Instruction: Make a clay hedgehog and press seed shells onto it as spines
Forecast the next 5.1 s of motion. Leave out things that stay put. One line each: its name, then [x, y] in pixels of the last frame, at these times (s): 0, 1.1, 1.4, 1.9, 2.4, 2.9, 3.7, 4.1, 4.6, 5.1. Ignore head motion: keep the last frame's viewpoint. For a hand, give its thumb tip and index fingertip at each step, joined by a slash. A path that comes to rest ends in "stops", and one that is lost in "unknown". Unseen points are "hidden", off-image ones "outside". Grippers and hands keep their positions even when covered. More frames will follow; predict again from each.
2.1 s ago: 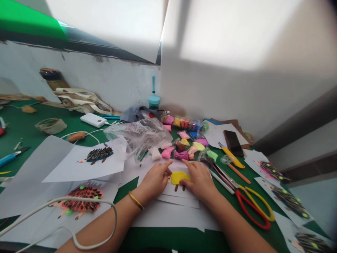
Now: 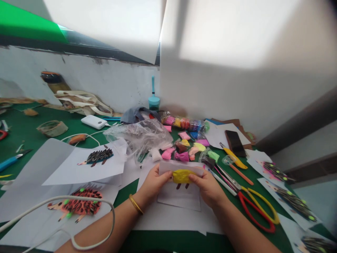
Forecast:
white paper card with yellow clay hedgehog: [180, 179] [180, 178] [181, 178] [180, 176] [180, 175] [181, 178] [183, 182] [183, 182] [184, 172] [185, 178]
left hand: [174, 172]/[173, 168] [173, 171]/[173, 165] [173, 172]/[174, 166] [172, 171]/[173, 165] [172, 170]/[173, 164] [175, 173]/[175, 167] [177, 176]/[176, 172] [177, 176]/[176, 172] [172, 169]/[179, 164] [178, 175]/[184, 171]
right hand: [189, 175]/[185, 174] [191, 172]/[190, 173] [190, 175]/[188, 171] [191, 173]/[188, 170] [192, 173]/[188, 168] [191, 176]/[187, 169] [191, 181]/[188, 172] [188, 177]/[186, 177] [198, 174]/[192, 162] [191, 178]/[188, 174]

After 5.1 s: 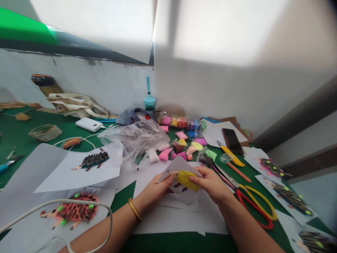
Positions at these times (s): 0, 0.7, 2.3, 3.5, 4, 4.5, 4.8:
white paper card with yellow clay hedgehog: [183, 179] [183, 181] [183, 182] [184, 184] [185, 186] [184, 186] [183, 189]
left hand: [174, 177]/[181, 171] [177, 181]/[181, 177] [180, 181]/[182, 184] [182, 183]/[183, 190] [182, 184]/[183, 190] [180, 182]/[182, 185] [179, 183]/[183, 177]

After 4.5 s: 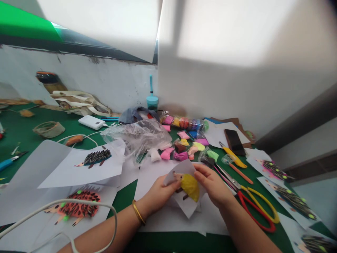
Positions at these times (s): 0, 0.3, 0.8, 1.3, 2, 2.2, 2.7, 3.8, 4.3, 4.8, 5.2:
white paper card with yellow clay hedgehog: [186, 186] [185, 189] [184, 189] [184, 189] [179, 186] [179, 185] [179, 185] [179, 181] [179, 181] [181, 185] [181, 186]
left hand: [182, 181]/[184, 185] [181, 183]/[184, 176] [181, 184]/[183, 178] [181, 185]/[183, 179] [179, 179]/[180, 176] [179, 180]/[178, 178] [178, 181]/[179, 176] [173, 173]/[180, 168] [174, 172]/[181, 168] [177, 175]/[184, 172] [177, 177]/[184, 172]
right hand: [193, 173]/[187, 167] [195, 172]/[190, 160] [194, 180]/[183, 175] [193, 179]/[184, 176] [188, 180]/[185, 162] [187, 180]/[184, 163] [189, 179]/[185, 162] [186, 182]/[179, 168] [188, 182]/[180, 169] stops

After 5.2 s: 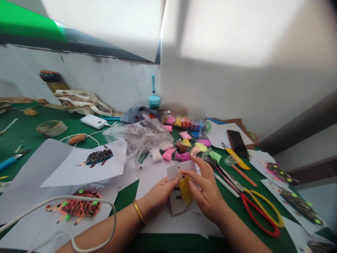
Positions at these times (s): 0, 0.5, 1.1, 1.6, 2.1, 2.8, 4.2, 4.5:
white paper card with yellow clay hedgehog: [183, 187] [180, 182] [180, 183] [180, 183] [180, 183] [179, 180] [178, 177] [182, 180]
left hand: [180, 178]/[186, 173] [176, 171]/[182, 170] [175, 173]/[182, 170] [176, 173]/[182, 171] [174, 172]/[181, 169] [172, 169]/[179, 167] [169, 168]/[176, 165] [176, 174]/[183, 169]
right hand: [192, 182]/[182, 172] [193, 182]/[184, 174] [186, 185]/[178, 176] [185, 187]/[176, 178] [189, 184]/[181, 172] [183, 187]/[176, 178] [190, 181]/[190, 161] [195, 173]/[195, 158]

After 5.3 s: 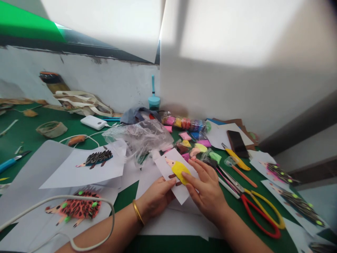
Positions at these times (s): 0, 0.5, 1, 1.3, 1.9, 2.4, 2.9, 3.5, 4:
white paper card with yellow clay hedgehog: [179, 174] [178, 174] [178, 173] [177, 172] stops
left hand: [179, 179]/[184, 172] [178, 176]/[182, 168] [179, 178]/[182, 168] [178, 177]/[180, 166] [178, 176]/[179, 165] [177, 174]/[178, 164] stops
right hand: [189, 183]/[182, 174] [186, 187]/[178, 178] [186, 186]/[179, 176] [188, 185]/[181, 177] [184, 187]/[178, 179] [188, 184]/[180, 175] [181, 189]/[179, 170] [179, 191]/[180, 166] [178, 193]/[178, 168]

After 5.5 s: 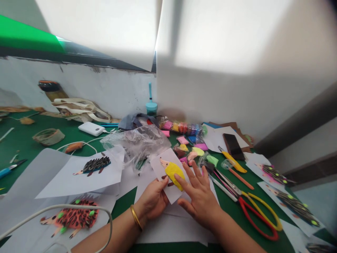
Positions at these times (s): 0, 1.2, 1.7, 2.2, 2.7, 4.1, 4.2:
left hand: [170, 176]/[173, 166] [170, 175]/[171, 164] [172, 178]/[172, 164] [171, 176]/[172, 164] [171, 176]/[173, 165] [171, 178]/[177, 171] [171, 178]/[177, 171]
right hand: [176, 200]/[174, 176] [176, 198]/[173, 177] [181, 193]/[178, 174] [182, 194]/[175, 181] [185, 183]/[183, 168] [189, 181]/[184, 175] [190, 180]/[184, 174]

